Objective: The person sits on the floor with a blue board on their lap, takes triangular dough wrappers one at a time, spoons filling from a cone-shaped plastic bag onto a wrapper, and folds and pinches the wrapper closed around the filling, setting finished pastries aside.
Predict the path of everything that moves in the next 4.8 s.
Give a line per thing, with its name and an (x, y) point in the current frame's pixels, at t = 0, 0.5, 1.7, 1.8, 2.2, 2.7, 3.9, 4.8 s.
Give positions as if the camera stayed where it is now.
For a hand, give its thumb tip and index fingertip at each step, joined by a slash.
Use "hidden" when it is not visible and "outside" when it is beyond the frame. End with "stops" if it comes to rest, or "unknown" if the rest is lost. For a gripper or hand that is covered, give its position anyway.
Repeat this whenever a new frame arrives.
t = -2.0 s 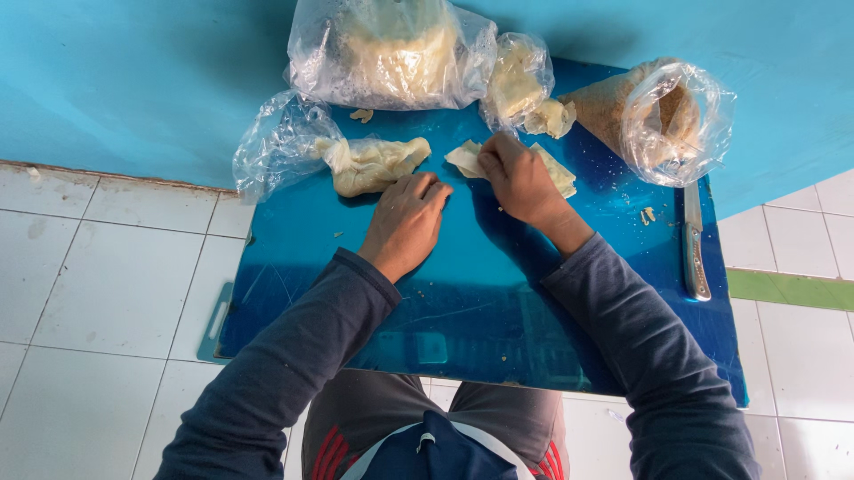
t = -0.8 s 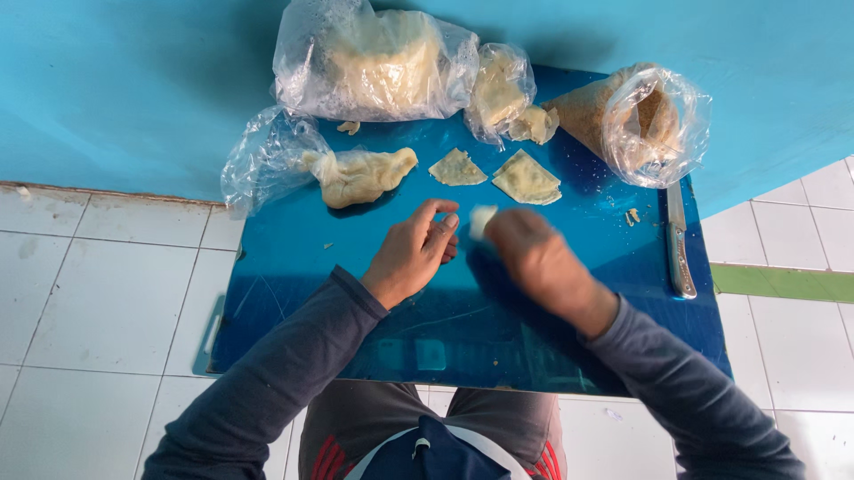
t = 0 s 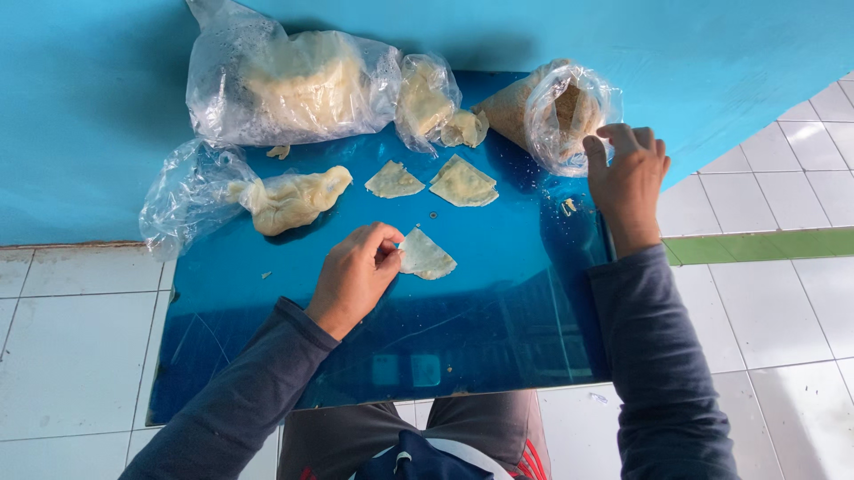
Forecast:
small clear plastic spoon: hidden (583, 123) (573, 127) (524, 151) (430, 248) (426, 249) (572, 113) hidden
left hand: (401, 253)/(397, 239) (399, 253)/(392, 237) (394, 255)/(387, 243) (393, 254)/(384, 244) (389, 252)/(380, 244) (389, 254)/(381, 247) (399, 254)/(390, 247) (406, 263)/(403, 250)
right hand: (587, 136)/(601, 129) (597, 129)/(595, 112) (601, 142)/(589, 130) (565, 171)/(549, 161) (460, 255)/(447, 245) (455, 263)/(440, 246) (571, 150)/(578, 124) (442, 263)/(439, 256)

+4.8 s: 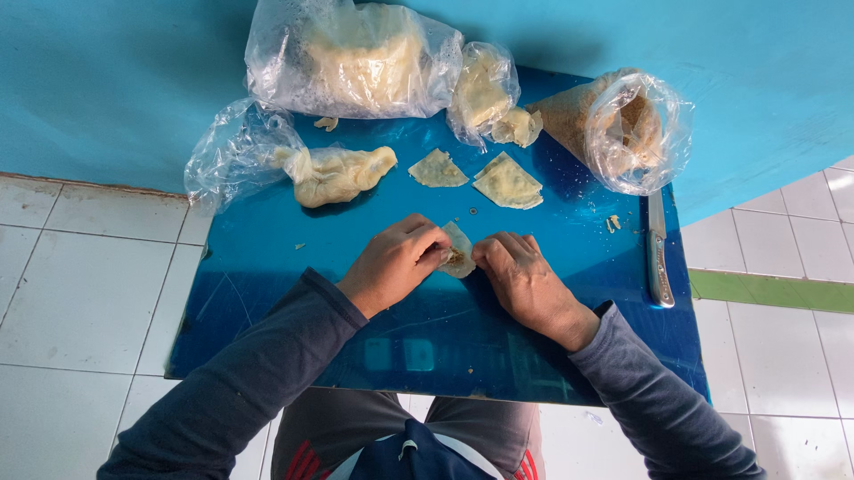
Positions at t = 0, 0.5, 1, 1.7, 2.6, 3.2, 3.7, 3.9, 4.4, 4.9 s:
triangular dough wrapper: (458, 252) (452, 250) (452, 242) (449, 247) (446, 255) (443, 254) (437, 253) (436, 248) (433, 232) (447, 233)
left hand: (444, 256)/(444, 243) (444, 253)/(443, 242) (444, 262)/(448, 250) (443, 270)/(443, 260) (443, 259)/(437, 250) (441, 263)/(433, 256) (439, 252)/(426, 247) (434, 248)/(426, 242) (432, 239)/(426, 231) (436, 241)/(427, 233)
right hand: (482, 262)/(480, 254) (464, 260)/(459, 242) (457, 282)/(455, 255) (462, 265)/(461, 254) (449, 273)/(449, 259) (447, 270)/(452, 261) (447, 262)/(448, 250) (448, 256)/(446, 245) (431, 260)/(433, 212) (446, 250)/(446, 224)

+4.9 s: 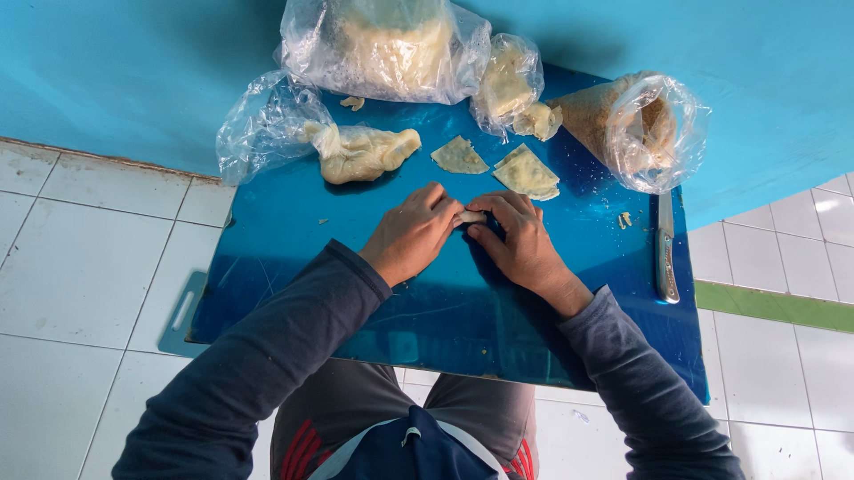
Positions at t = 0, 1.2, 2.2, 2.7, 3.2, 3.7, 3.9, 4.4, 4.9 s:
triangular dough wrapper: (459, 157) (459, 157) (452, 154) (446, 152) (495, 145) (473, 237) stops
left hand: (460, 223)/(451, 215) (458, 205)/(448, 200) (429, 192)/(421, 192) (429, 193)/(424, 189) (439, 190)/(436, 183) (459, 230)/(451, 212) (463, 231)/(458, 220) (464, 236)/(459, 228) (460, 236)/(454, 229)
right hand: (469, 232)/(471, 206) (449, 357)/(444, 340) (457, 179)/(453, 168) (446, 168)/(447, 162) (502, 142)/(505, 140) (668, 133)/(661, 131) (689, 139)/(693, 139) (697, 137)/(698, 131) (723, 140)/(712, 139)

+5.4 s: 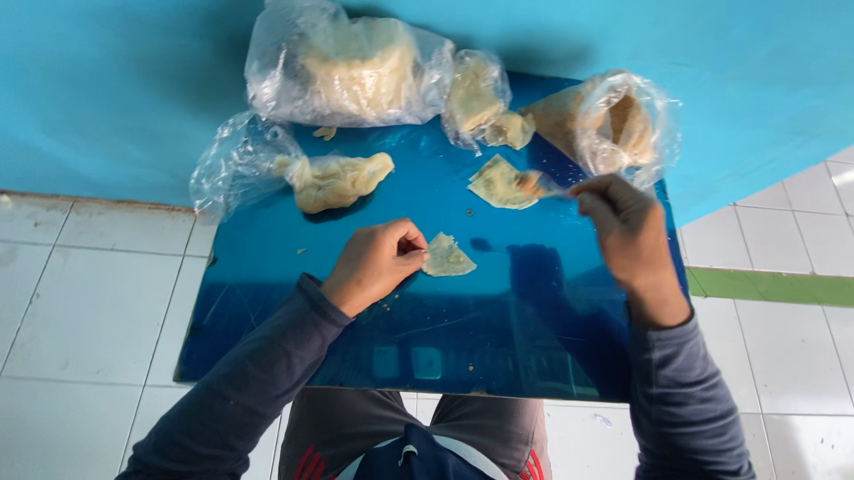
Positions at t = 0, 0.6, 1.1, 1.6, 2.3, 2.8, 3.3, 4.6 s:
triangular dough wrapper: (447, 257) (442, 256) (446, 257) (450, 257) (479, 264) (479, 264) (479, 264) (443, 264)
small clear plastic spoon: (548, 189) (461, 249) (464, 250) (469, 245) (649, 131) (679, 133) (644, 127) (555, 185)
left hand: (428, 254)/(420, 249) (421, 258)/(429, 244) (428, 261)/(437, 244) (443, 252)/(441, 232) (549, 195)/(546, 182) (653, 109)/(670, 76) (424, 263)/(414, 247) (419, 265)/(410, 258)
right hand: (589, 201)/(577, 196) (488, 252)/(486, 247) (491, 251)/(487, 248) (499, 247)/(492, 241) (662, 133)/(663, 124) (693, 136)/(692, 127) (653, 137)/(655, 122) (593, 202)/(585, 194)

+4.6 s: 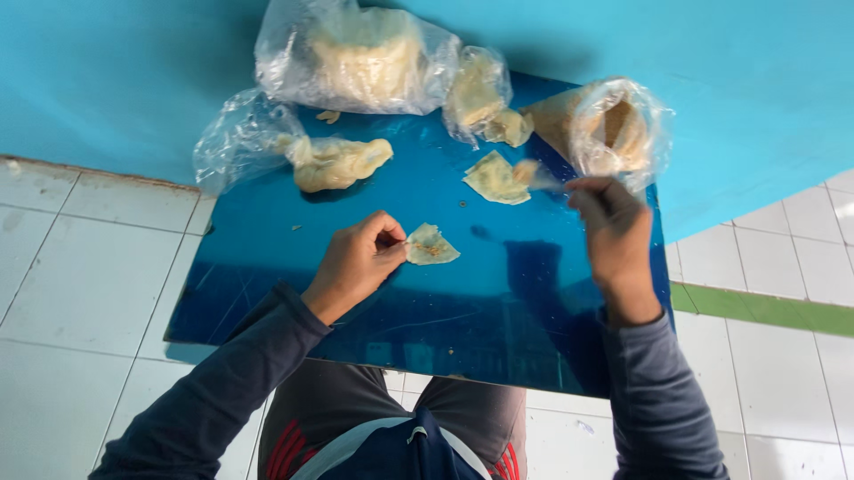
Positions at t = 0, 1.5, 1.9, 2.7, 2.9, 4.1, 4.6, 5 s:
triangular dough wrapper: (430, 247) (419, 243) (424, 245) (421, 244) (420, 244) (413, 233) (416, 256) (412, 252)
small clear plastic spoon: (544, 180) (445, 240) (638, 148) hidden hidden hidden hidden hidden
left hand: (408, 247)/(399, 241) (405, 248)/(398, 240) (414, 248)/(409, 239) (413, 247)/(413, 235) (414, 253)/(413, 240) (416, 253)/(413, 243) (421, 262)/(408, 254) (417, 256)/(408, 251)
right hand: (579, 199)/(573, 190) (487, 264)/(469, 246) (662, 174)/(658, 160) (450, 254)/(445, 240) (445, 251)/(437, 238) (426, 268)/(421, 244) (427, 263)/(425, 252) (421, 276)/(418, 262)

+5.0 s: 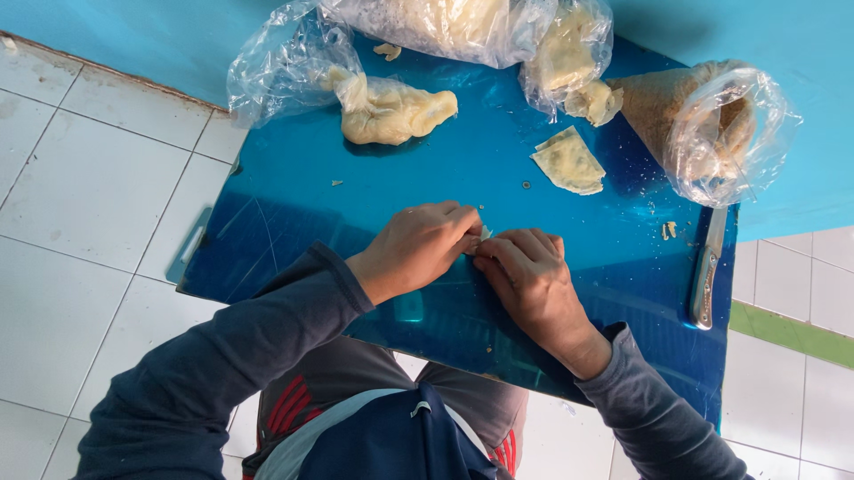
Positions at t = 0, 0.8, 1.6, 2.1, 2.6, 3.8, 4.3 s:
triangular dough wrapper: (476, 239) (479, 235) (482, 234) (479, 209) (489, 215) hidden hidden
left hand: (477, 242)/(468, 235) (477, 241)/(465, 229) (473, 247)/(459, 239) (470, 217)/(463, 205) (484, 226)/(475, 210) (481, 210)/(464, 208) (470, 209)/(456, 205)
right hand: (480, 266)/(480, 251) (485, 250)/(488, 238) (496, 255)/(490, 226) (461, 246)/(485, 180) (490, 224)/(501, 215) outside/(473, 462) (557, 204)/(565, 183)

